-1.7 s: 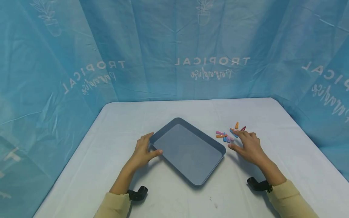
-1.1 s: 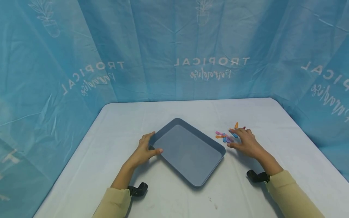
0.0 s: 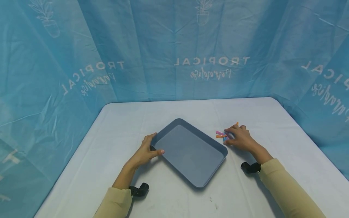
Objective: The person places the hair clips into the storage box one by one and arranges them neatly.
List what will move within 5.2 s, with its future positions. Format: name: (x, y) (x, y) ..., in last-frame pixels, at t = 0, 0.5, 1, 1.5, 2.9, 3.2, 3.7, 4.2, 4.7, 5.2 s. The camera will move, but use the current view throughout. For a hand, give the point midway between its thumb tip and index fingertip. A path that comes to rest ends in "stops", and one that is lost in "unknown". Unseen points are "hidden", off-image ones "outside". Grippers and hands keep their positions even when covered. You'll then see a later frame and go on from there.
gray-blue rectangular tray: (189, 152) (193, 155) (197, 159) stops
blue snap hair clip: (225, 139) (225, 138) (225, 138) (226, 139) (212, 134) (205, 137) (197, 141) (190, 146) (184, 152) (179, 159)
left hand: (157, 141) (160, 144) (164, 147) stops
right hand: (220, 136) (220, 137) (220, 137) (221, 137) (207, 134) (200, 136) (192, 142) (185, 145) (180, 152) (175, 159)

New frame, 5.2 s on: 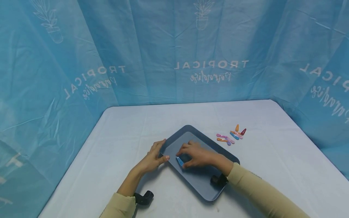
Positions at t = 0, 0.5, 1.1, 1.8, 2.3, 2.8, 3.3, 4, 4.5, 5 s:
right hand: (175, 161) (173, 165) (172, 167) (173, 164) (181, 151) (196, 137) (214, 131) (224, 133) (222, 138) (222, 139)

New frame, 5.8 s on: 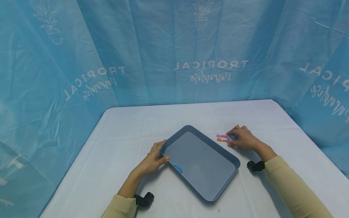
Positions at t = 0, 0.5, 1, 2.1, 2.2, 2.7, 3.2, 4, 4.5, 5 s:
purple snap hair clip: (228, 140) (229, 137) (223, 131) (198, 138) (196, 140) (189, 147) (184, 155) (181, 162) stops
right hand: (223, 139) (223, 135) (219, 131) (193, 138) (191, 140) (184, 147) (179, 153) (176, 162) (175, 164) (175, 165)

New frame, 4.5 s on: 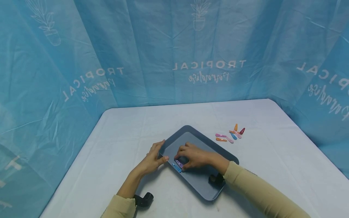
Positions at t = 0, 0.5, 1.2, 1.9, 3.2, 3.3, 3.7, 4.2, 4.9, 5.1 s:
right hand: (174, 164) (174, 165) (175, 164) (180, 151) (222, 129) (224, 129) (230, 130) (234, 132) stops

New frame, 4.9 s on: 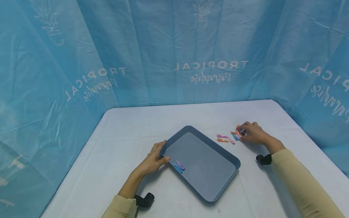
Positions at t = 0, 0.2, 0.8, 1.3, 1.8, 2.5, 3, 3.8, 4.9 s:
light pink snap hair clip: (239, 135) (239, 135) (239, 135) (238, 134) (233, 130) (214, 130) (201, 135) (190, 145) (183, 159)
right hand: (234, 134) (233, 134) (233, 135) (234, 133) (228, 129) (210, 130) (196, 134) (185, 144) (178, 158)

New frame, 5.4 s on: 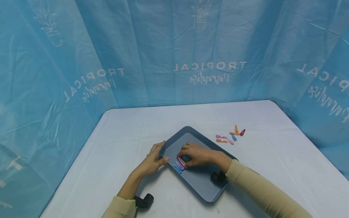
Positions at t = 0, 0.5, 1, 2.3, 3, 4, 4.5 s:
right hand: (177, 161) (177, 163) (177, 162) (191, 142) (213, 132) (226, 138) (225, 139)

